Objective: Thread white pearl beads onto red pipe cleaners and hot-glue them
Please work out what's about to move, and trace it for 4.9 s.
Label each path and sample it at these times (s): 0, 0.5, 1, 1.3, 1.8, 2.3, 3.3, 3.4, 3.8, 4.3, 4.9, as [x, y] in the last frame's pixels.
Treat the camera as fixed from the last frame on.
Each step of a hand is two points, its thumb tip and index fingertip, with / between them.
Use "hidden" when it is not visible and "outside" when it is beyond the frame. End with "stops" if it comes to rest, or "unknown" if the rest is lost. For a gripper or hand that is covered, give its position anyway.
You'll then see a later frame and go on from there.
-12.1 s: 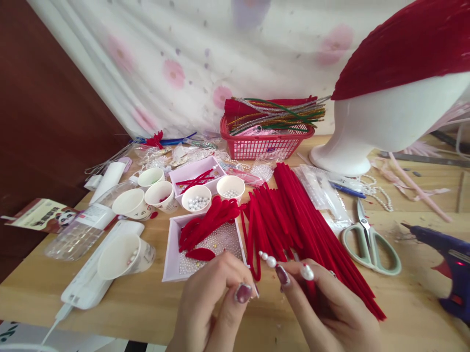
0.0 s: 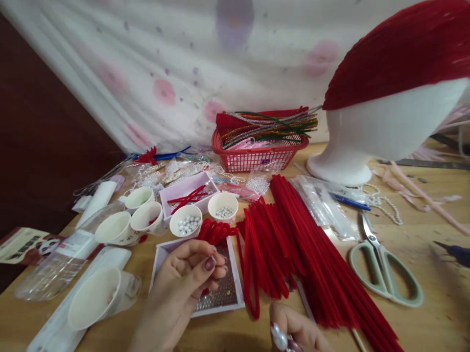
small white pearl bead: hidden hidden hidden [240, 341] [246, 349] [250, 341] outside outside outside outside hidden
left hand: [223, 259]/[211, 256] [225, 300]/[227, 302] [239, 311]/[241, 313] [231, 326]/[243, 342] [237, 334]/[245, 344] [241, 330]/[248, 337] [248, 344]/[252, 345] [252, 349]/[254, 347] outside outside [264, 331]/outside

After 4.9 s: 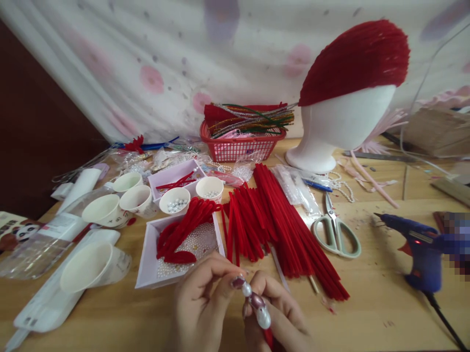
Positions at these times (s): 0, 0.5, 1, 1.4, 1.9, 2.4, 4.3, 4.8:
red pipe cleaner with pearl-beaded ends: [264, 322] [269, 308] [273, 295] [277, 275] [320, 244] [313, 207] hidden hidden
left hand: [239, 265]/[243, 282] [231, 269]/[243, 273] [236, 259]/[245, 275] [221, 258]/[234, 284] [234, 254]/[230, 273] [263, 243]/[273, 229] [163, 208]/[177, 210] [186, 234]/[190, 231]

